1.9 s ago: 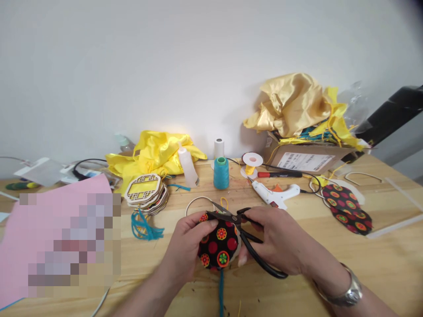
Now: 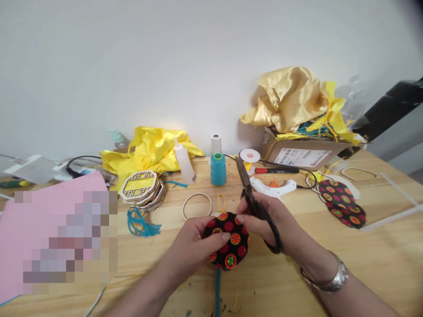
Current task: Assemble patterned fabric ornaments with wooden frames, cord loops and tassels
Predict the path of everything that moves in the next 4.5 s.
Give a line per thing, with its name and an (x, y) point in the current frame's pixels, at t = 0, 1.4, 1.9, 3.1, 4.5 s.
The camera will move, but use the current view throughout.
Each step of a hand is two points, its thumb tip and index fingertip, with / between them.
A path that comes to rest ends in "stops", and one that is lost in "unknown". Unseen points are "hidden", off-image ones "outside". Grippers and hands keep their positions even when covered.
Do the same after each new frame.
black-handled scissors: (254, 202) (254, 199) (250, 210) (239, 222) (242, 220)
black floral fabric circle: (227, 240) (228, 235) (229, 244) (230, 252) (226, 252)
left hand: (234, 235)/(237, 229) (224, 221)/(229, 221) (221, 216)/(230, 234) (232, 232)/(242, 231) (231, 225)/(234, 231)
right hand: (237, 218)/(240, 216) (237, 211)/(241, 211) (235, 225)/(238, 223) (236, 229)/(247, 232) (237, 227)/(242, 227)

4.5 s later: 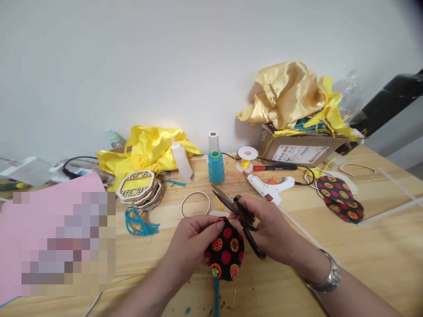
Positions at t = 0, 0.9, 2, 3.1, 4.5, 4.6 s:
black floral fabric circle: (224, 249) (222, 254) (224, 265) (211, 246) stops
left hand: (228, 223)/(232, 229) (231, 227)/(234, 234) (230, 234)/(236, 246) (213, 218)/(215, 218) (216, 221)/(216, 220) (216, 221)/(217, 220)
right hand: (235, 224)/(239, 224) (234, 226)/(236, 225) (234, 230)/(234, 228) (240, 229)/(235, 215) stops

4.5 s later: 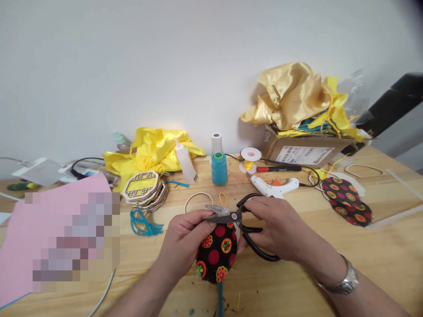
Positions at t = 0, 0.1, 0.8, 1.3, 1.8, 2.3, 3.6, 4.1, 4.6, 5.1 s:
black-handled scissors: (243, 221) (243, 221) (242, 220) (255, 208) (253, 209) (261, 197) (256, 204) (251, 210) stops
black floral fabric circle: (216, 250) (216, 250) (216, 250) (217, 242) (227, 243) (227, 236) (226, 231) (222, 230) (225, 233) (225, 240)
left hand: (220, 222)/(220, 221) (220, 222)/(221, 221) (220, 221)/(223, 218) (218, 218)/(220, 215) (227, 228)/(234, 221) (225, 222)/(231, 220) (224, 216)/(230, 215) (229, 222)/(232, 217) (229, 222)/(234, 222) (236, 225)/(235, 228)
right hand: (244, 231)/(243, 217) (244, 230)/(241, 217) (244, 231)/(241, 216) (238, 224)/(249, 218) (237, 225)/(243, 219) (240, 208)/(246, 205) (237, 218)/(243, 213) (240, 225)/(242, 219) (238, 225)/(240, 223) (236, 221)/(242, 218)

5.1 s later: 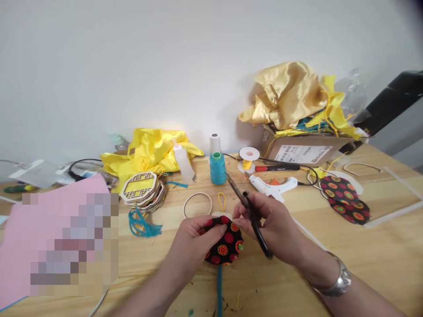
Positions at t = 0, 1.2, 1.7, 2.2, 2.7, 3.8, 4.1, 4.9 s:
black-handled scissors: (249, 211) (238, 223) (241, 220) (267, 192) (247, 216) (251, 204) (249, 211) (259, 194)
black floral fabric circle: (223, 240) (224, 250) (224, 249) (215, 226) (223, 235) (219, 231) (223, 239) (225, 236)
left hand: (234, 225)/(234, 228) (234, 228)/(235, 240) (236, 228)/(239, 241) (218, 210)/(219, 210) (230, 222)/(234, 222) (217, 213)/(222, 210) (230, 223)/(238, 229) (226, 215)/(236, 222)
right hand: (234, 221)/(240, 218) (238, 232)/(241, 230) (240, 230)/(242, 229) (247, 201)/(255, 202) (237, 226)/(242, 221) (235, 216)/(240, 213) (237, 221)/(238, 218) (249, 201)/(250, 199)

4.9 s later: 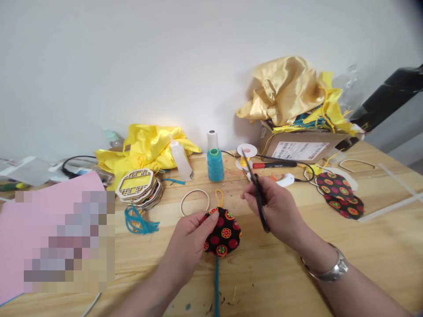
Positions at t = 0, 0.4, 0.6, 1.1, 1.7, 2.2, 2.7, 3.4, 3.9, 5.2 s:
black-handled scissors: (256, 190) (240, 212) (234, 216) (232, 215) (263, 191) (250, 202) (242, 212) (241, 214) (236, 219) (246, 205)
black floral fabric circle: (221, 232) (220, 232) (223, 236) (223, 234) (209, 209) (223, 226) (222, 239) (223, 240) (224, 242) (215, 226)
left hand: (223, 212)/(233, 218) (219, 210)/(228, 213) (229, 224)/(236, 221) (226, 220)/(234, 218) (210, 205)/(214, 197) (225, 222)/(230, 215) (233, 224)/(235, 228) (232, 225)/(234, 227) (229, 225)/(239, 220) (224, 216)/(225, 210)
right hand: (246, 198)/(247, 195) (231, 220)/(236, 218) (234, 224)/(237, 220) (241, 216)/(238, 219) (249, 203)/(259, 201) (235, 212)/(240, 209) (234, 220)/(238, 220) (233, 221)/(239, 220) (242, 229)/(241, 225) (234, 215)/(237, 213)

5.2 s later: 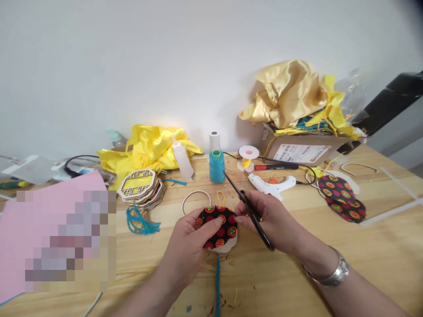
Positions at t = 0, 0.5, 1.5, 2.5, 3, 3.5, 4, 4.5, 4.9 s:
black-handled scissors: (248, 206) (250, 209) (243, 215) (247, 212) (253, 207) (299, 189) (354, 216) (349, 210) (349, 214)
black floral fabric circle: (217, 227) (216, 230) (218, 233) (220, 234) (219, 232) (209, 221) stops
left hand: (226, 217)/(227, 211) (230, 221)/(229, 219) (230, 224)/(232, 222) (229, 224)/(232, 225) (228, 222)/(227, 218) (205, 205)/(211, 201) (195, 202)/(209, 197) (187, 199)/(209, 196) (196, 201)/(210, 198)
right hand: (236, 216)/(239, 214) (237, 217)/(240, 216) (235, 225)/(242, 223) (234, 221)/(239, 220) (234, 216)/(241, 215) (271, 194)/(280, 197) (357, 221)/(365, 229) (354, 221)/(358, 218) (285, 230)/(285, 239)

